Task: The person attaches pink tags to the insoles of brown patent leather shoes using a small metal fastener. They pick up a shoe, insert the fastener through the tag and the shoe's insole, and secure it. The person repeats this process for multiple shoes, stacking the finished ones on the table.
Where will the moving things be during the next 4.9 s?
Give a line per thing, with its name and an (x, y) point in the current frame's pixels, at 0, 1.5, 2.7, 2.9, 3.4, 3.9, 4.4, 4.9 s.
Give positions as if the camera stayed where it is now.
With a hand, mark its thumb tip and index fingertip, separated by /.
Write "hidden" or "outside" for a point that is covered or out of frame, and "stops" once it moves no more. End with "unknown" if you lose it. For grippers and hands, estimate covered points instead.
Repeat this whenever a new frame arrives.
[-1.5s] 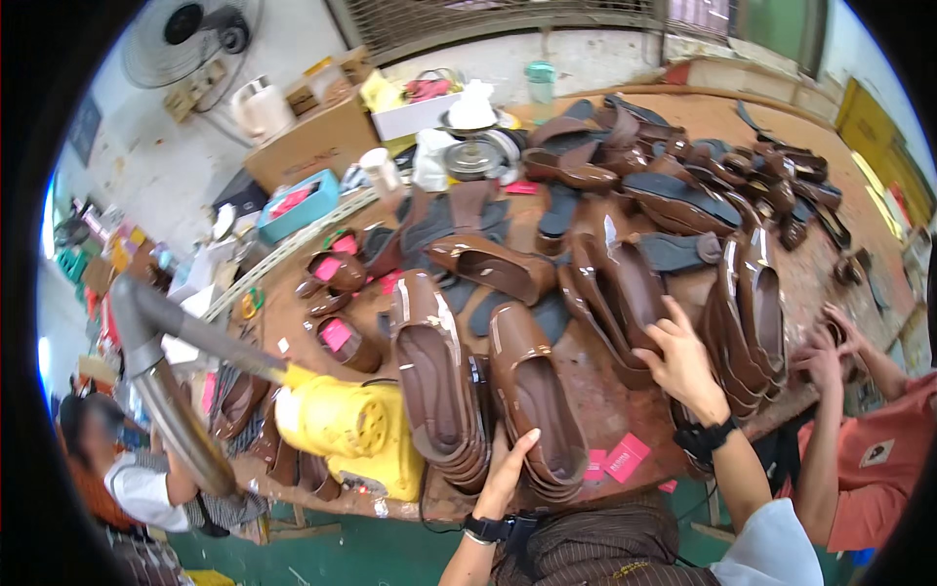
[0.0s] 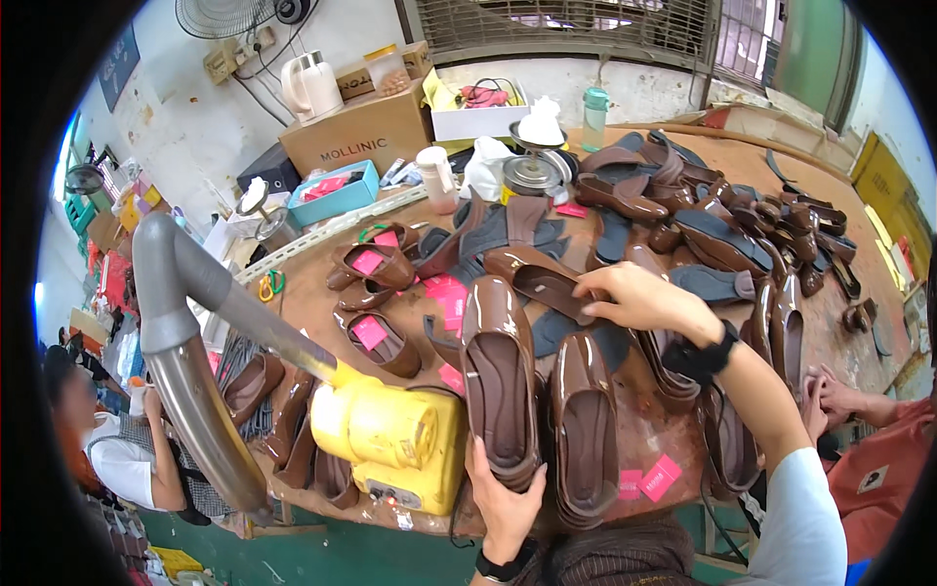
stack of brown patent shoes: (499, 378) hidden (505, 429) (503, 428) (505, 426) (518, 415) (513, 418) (508, 427)
brown patent shoe: (546, 284) (583, 238) stops
dark grey insole: hidden (485, 219) (485, 219) (485, 219) (516, 243) hidden hidden hidden
dark grey insole: hidden (503, 273) (503, 273) (503, 273) (511, 312) hidden hidden hidden
right hand: (591, 311)/(584, 296) (512, 237)/(475, 230) (657, 214)/(627, 158) (527, 295)/(480, 270) (522, 296)/(498, 284) (739, 152)/(725, 121) (431, 366)/(443, 383) (474, 309)/(462, 323)

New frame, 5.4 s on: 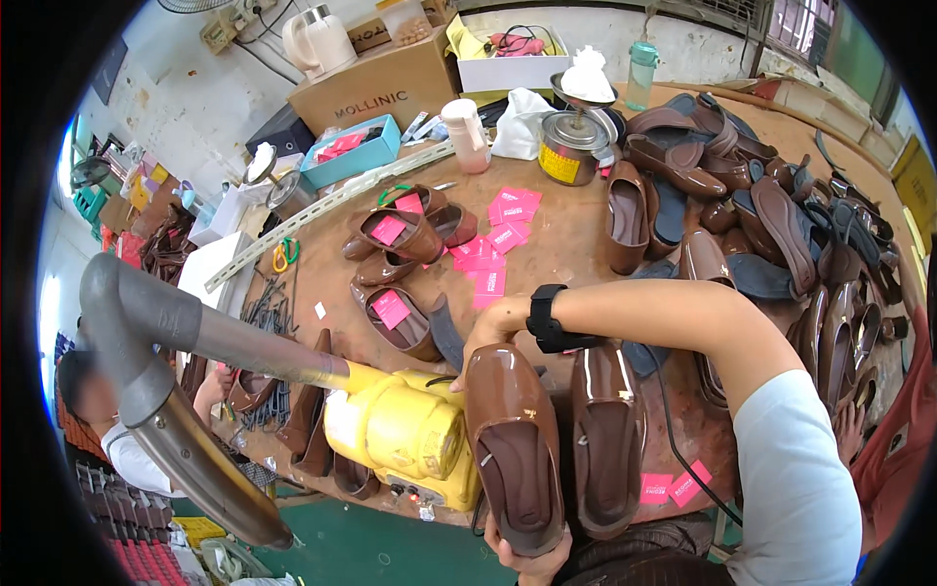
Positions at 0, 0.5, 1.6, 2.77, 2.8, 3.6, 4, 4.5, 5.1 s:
curved dark grey insole: (447, 337) (472, 307) hidden hidden hidden hidden hidden hidden hidden
bunch of pink tags: (492, 242) (492, 242) (492, 242) (492, 242) (492, 242) (490, 248) (481, 265) (481, 275) (518, 277)
left hand: (563, 522)/(502, 541) (561, 520)/(498, 534) (552, 518)/(480, 524) (553, 514)/(485, 518) (550, 516)/(482, 521) (562, 513)/(496, 517) (563, 504)/(501, 503) (560, 509)/(499, 506) (557, 515)/(501, 512)
right hand: (454, 387)/(483, 386) (475, 291)/(487, 314) (659, 339)/(623, 298) (800, 243)/(809, 193) (779, 255)/(786, 201) (472, 247)/(492, 194) (466, 296)/(480, 237) (466, 271)/(484, 246) (512, 261)/(511, 250)

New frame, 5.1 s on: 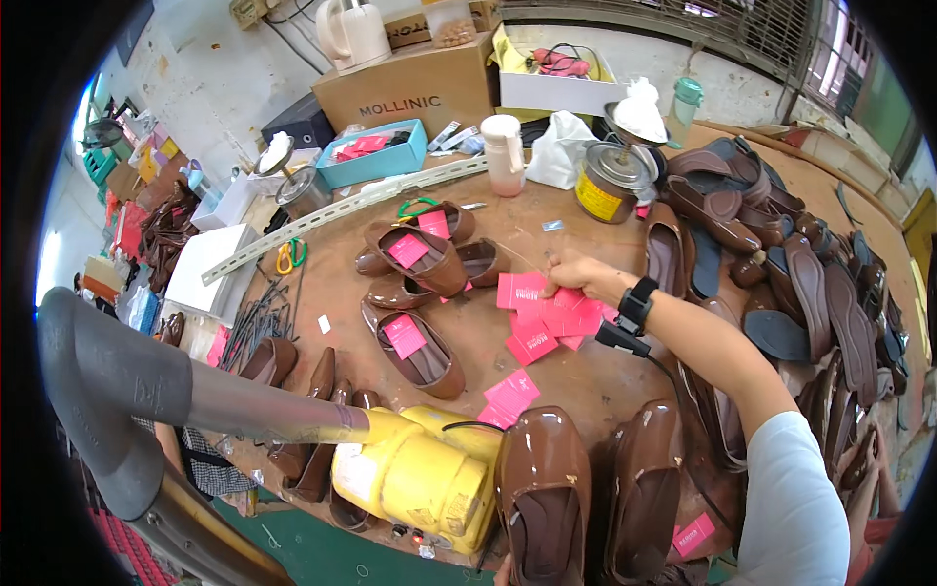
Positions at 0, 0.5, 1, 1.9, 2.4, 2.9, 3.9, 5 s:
stack of brown patent shoes: (543, 505) (528, 480) (604, 561) (623, 566) (572, 518) stops
brown patent shoe: (644, 491) (644, 491) (644, 491) (644, 491) (644, 491) (644, 491) (637, 495) (628, 502)
bunch of pink tags: (550, 314) (756, 413) (707, 531) (686, 526) (718, 499) stops
left hand: (568, 560)/(517, 560) (561, 559)/(493, 566) unknown
right hand: (542, 294)/(542, 282) (742, 381)/(760, 363) (683, 494)/(706, 447) (665, 486)/(669, 472) (684, 476)/(682, 477) (709, 486)/(703, 475) (646, 518)/(652, 514) (651, 517)/(658, 516)

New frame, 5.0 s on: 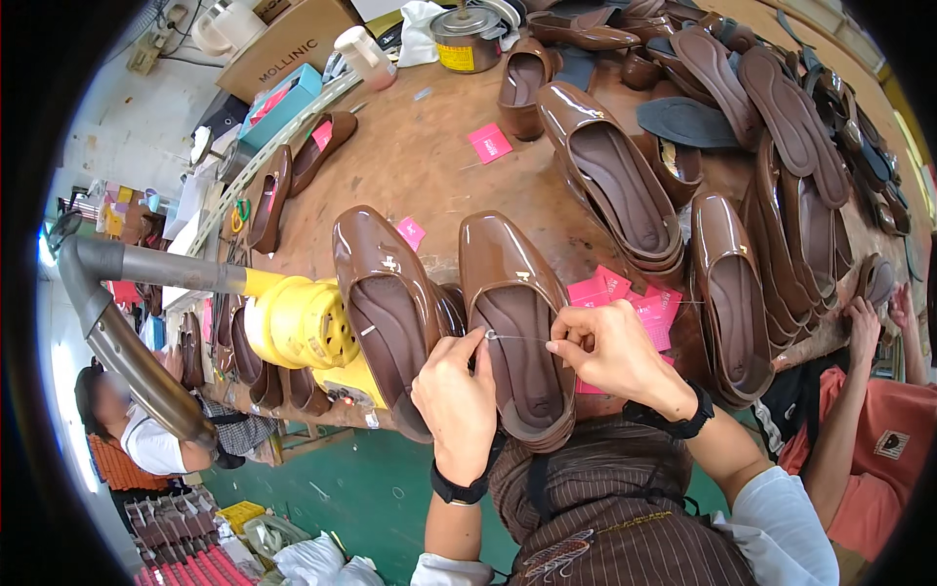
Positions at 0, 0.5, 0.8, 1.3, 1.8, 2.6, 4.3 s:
brown patent shoe: (514, 322) (515, 322) (518, 321) (516, 311) (501, 308) (505, 325) (307, 241)
pink tag: hidden hidden hidden (552, 393) (510, 380) (308, 243) (308, 243)
left hand: (482, 344)/(477, 332) (491, 342)/(486, 334) (499, 343)/(486, 345) (473, 331)/(479, 334) (486, 361)/(477, 334) (495, 369)/(465, 318) (508, 391)/(492, 359)
right hand: (556, 343)/(565, 342) (551, 339)/(550, 337) (549, 349)/(550, 336) (542, 359)/(534, 351) (510, 359)/(511, 347) (600, 331)/(592, 316) (519, 362)/(529, 357)

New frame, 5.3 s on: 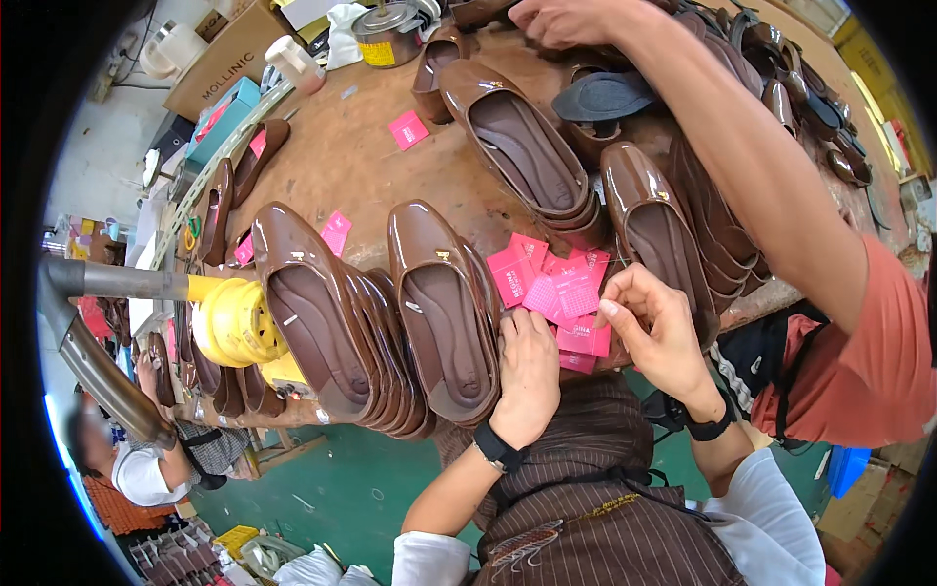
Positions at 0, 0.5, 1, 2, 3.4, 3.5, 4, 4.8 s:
pink tag: hidden (506, 338) (493, 350) hidden (466, 331) (463, 326) (445, 317) (445, 334)
left hand: (534, 348)/(534, 329) (509, 327)/(512, 318) (495, 348)/(493, 333) (420, 338)/(404, 304) (408, 330)/(405, 325) (406, 321)/(406, 318) (403, 313)/(407, 303) (405, 316)/(401, 302)
right hand: (604, 303)/(609, 303) (570, 331)/(579, 326) (535, 336)/(541, 320) (452, 307)/(450, 308) (452, 337)/(446, 325) (464, 339)/(448, 326) (435, 321)/(433, 319) (420, 349)/(430, 306)

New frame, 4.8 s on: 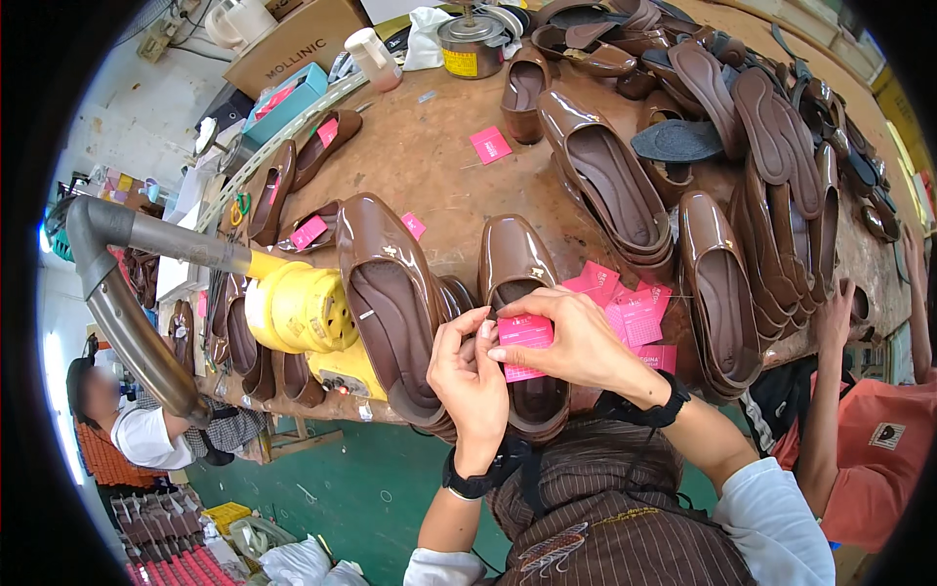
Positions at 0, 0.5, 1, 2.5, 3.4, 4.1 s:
brown patent shoe: (523, 319) (523, 318) (522, 319) (490, 273) (305, 238) (305, 238)
stack of brown patent shoes: hidden hidden hidden (542, 422) (522, 340) (520, 367)
pink tag: (524, 347) (532, 348) (538, 338) (512, 315) hidden hidden
left hand: (487, 325)/(483, 311) (492, 329)/(492, 314) (492, 331)/(491, 309) (440, 311)/(427, 296) (508, 397)/(486, 356) (511, 432)/(489, 389)
right hand: (500, 358)/(509, 318) (528, 353)/(504, 333) (518, 325)/(510, 319) (559, 235)/(564, 212) (578, 234)/(574, 222) (586, 242)/(591, 232)

